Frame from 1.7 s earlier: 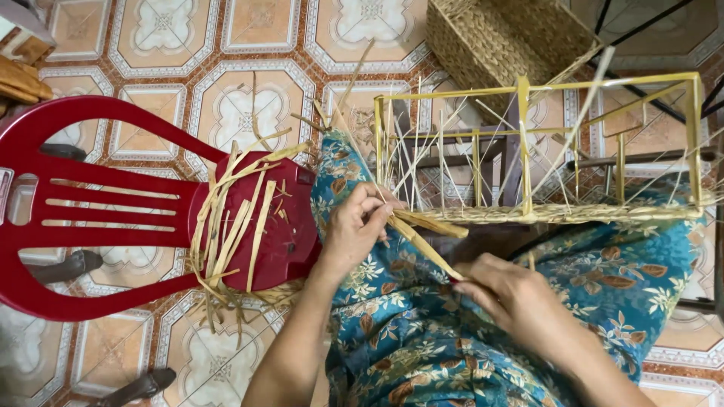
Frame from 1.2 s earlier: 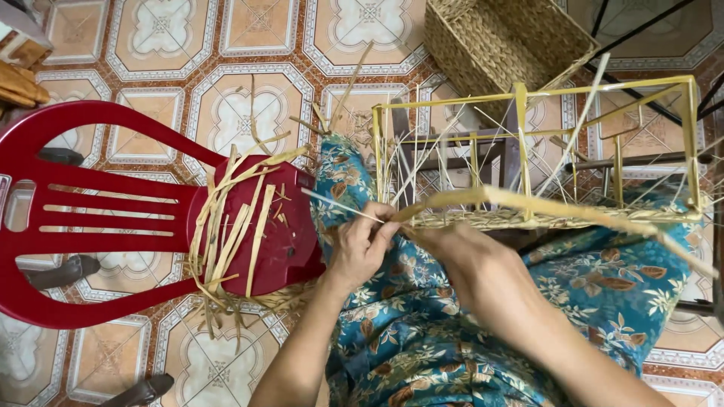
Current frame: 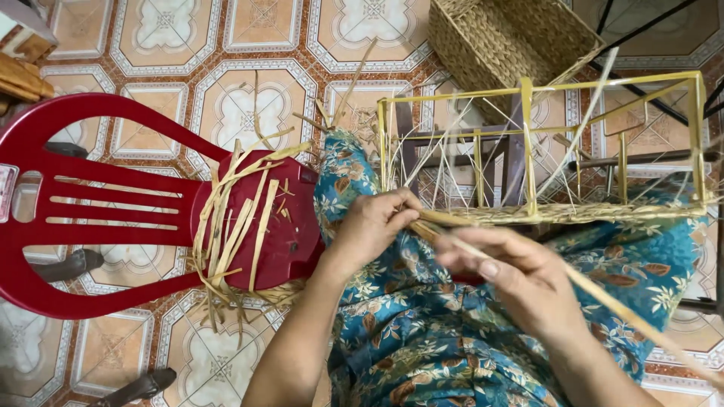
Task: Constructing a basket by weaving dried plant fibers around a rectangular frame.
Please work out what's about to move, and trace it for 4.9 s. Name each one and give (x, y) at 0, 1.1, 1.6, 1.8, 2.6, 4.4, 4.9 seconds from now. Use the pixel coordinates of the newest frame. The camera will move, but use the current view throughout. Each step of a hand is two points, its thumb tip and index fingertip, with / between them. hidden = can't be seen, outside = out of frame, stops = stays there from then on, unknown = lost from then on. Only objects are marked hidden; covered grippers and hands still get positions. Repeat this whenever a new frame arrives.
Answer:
long kinked tan fiber strand: (588, 288) (561, 259) (570, 272) (567, 280) (564, 293) (536, 283) (569, 286)
left hand: (417, 215)/(416, 211) (410, 213)/(409, 206) (411, 216)/(413, 212) (414, 204)/(416, 200) (429, 206)/(431, 198) (425, 216)/(424, 204) (415, 232)/(409, 227)
right hand: (489, 256)/(467, 238) (448, 251)/(451, 236) (445, 236)/(435, 210) (450, 234)/(439, 214) (451, 225)/(463, 221) (670, 357)/(660, 327) (442, 224)/(449, 216)

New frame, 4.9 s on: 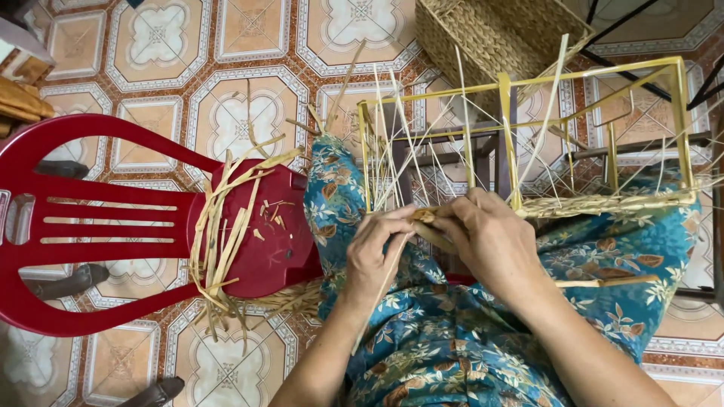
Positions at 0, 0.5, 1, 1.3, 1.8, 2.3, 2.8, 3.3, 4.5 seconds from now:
long kinked tan fiber strand: (571, 283) (580, 282) (587, 285) (570, 297) (568, 260) (537, 288) (630, 267) (490, 227) (620, 277)
flat pale fiber strand: hidden (562, 283) (586, 304) (561, 262) (586, 311) (472, 259) (509, 302) (514, 310) (612, 250)
left hand: (414, 231)/(407, 226) (415, 240)/(412, 238) (416, 206)/(407, 205) (417, 205)/(411, 200) (423, 214)/(422, 211) (422, 209)/(422, 205) (441, 221)/(451, 209) (441, 214)/(450, 213) (448, 223)/(447, 213)
right hand: (439, 224)/(447, 215) (422, 224)/(429, 195) (443, 232)/(447, 219) (454, 255)/(459, 247) (473, 243)/(457, 233) (468, 207)/(463, 204) (504, 248)/(510, 208) (516, 239)/(519, 229) (487, 233)/(488, 217)

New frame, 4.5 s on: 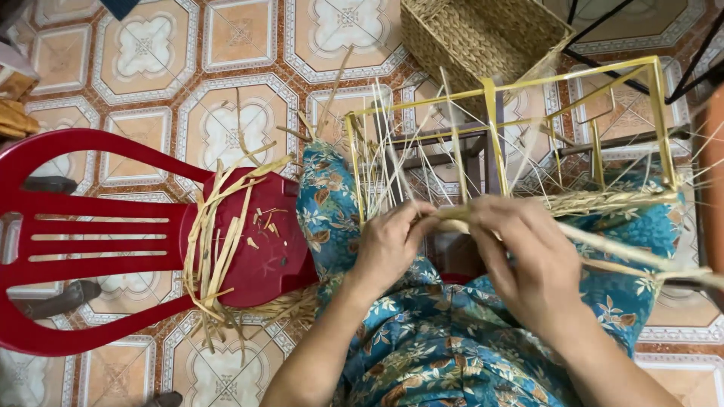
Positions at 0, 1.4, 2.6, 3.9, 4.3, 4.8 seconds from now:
long kinked tan fiber strand: (600, 266) (485, 264) (466, 245) (594, 244) (583, 246) (525, 211)
flat pale fiber strand: (594, 241) (607, 234) (597, 238) (596, 282) (604, 282) (652, 274)
left hand: (435, 222)/(434, 213) (441, 219)/(449, 214) (446, 200)/(443, 195) (456, 215)/(453, 207) (466, 215)/(466, 205) (483, 222)/(476, 210)
right hand: (470, 230)/(469, 214) (484, 225)/(476, 212) (482, 266)/(487, 253) (493, 218)/(500, 213) (500, 251)/(511, 237) (534, 250)/(518, 228)

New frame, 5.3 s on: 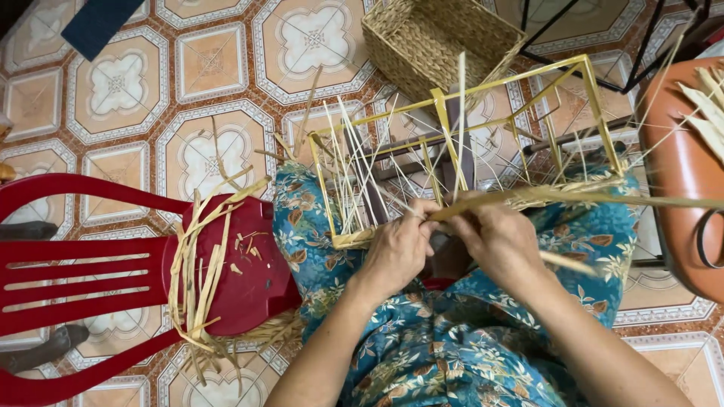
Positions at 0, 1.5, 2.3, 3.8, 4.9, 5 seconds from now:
yellow rectangular basket frame with partial weaving: (462, 153) (465, 150) (459, 155) (464, 158) (448, 172) (448, 175)
long kinked tan fiber strand: (562, 261) (466, 235) (538, 146) (485, 196) (545, 230) (525, 230)
flat pale fiber strand: (588, 198) (588, 173) (603, 169) (519, 246) (507, 270) (510, 269)
left hand: (431, 219)/(432, 212) (449, 204)/(448, 199) (451, 208)/(447, 199) (450, 221)/(437, 206) (439, 241)/(443, 225) (443, 241)/(446, 221)
right hand: (457, 217)/(460, 204) (482, 254)/(489, 239) (498, 214)/(496, 206) (503, 170)/(492, 152) (582, 230)/(584, 224) (579, 233)/(577, 230)

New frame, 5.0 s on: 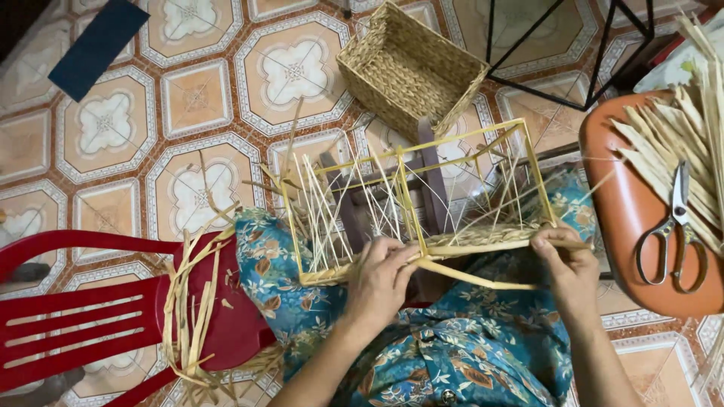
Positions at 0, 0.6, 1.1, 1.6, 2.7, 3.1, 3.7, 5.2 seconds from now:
long kinked tan fiber strand: (486, 246) (482, 247) (511, 244) (485, 175) (511, 287) (513, 281) (468, 259) (523, 248)
flat pale fiber strand: (481, 282) (477, 281) (470, 282) (453, 267) (588, 305) (553, 244) (460, 222) (485, 273)
left hand: (412, 262)/(413, 244) (398, 159)/(401, 134) (421, 275)/(429, 232) (420, 243)/(416, 238) (436, 240)/(442, 233) (429, 236)/(434, 230) (440, 243)/(441, 236) (452, 234)/(451, 235)
right hand: (538, 245)/(537, 242) (538, 244)/(536, 242) (513, 306)/(510, 284) (471, 265)/(462, 250) (518, 275)/(508, 267) (502, 295)/(495, 274) (461, 230)/(455, 215) (493, 253)/(494, 249)

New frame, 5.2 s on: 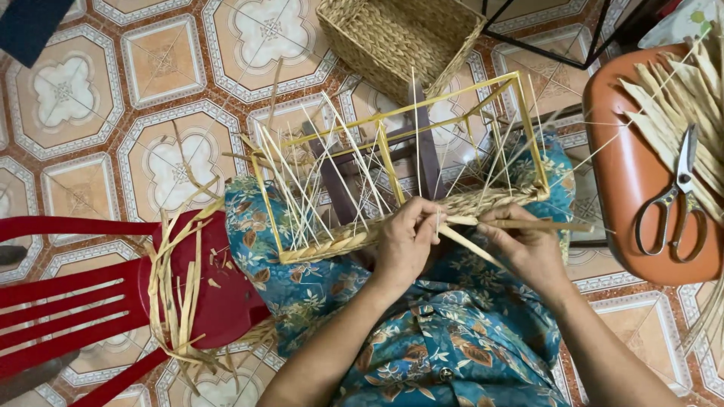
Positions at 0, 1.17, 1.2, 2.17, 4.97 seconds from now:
long kinked tan fiber strand: (515, 224) (474, 238) (474, 238) (500, 250) (508, 242)
flat pale fiber strand: (475, 249) (564, 144) (565, 147) (533, 216) (575, 208)
left hand: (441, 214)/(439, 214) (452, 207)/(451, 204) (452, 207)/(451, 205) (445, 204)/(448, 203) (455, 211)/(452, 199)
right hand: (484, 230)/(484, 225) (482, 220)/(479, 208) (480, 223)/(476, 210) (509, 221)/(505, 220) unknown

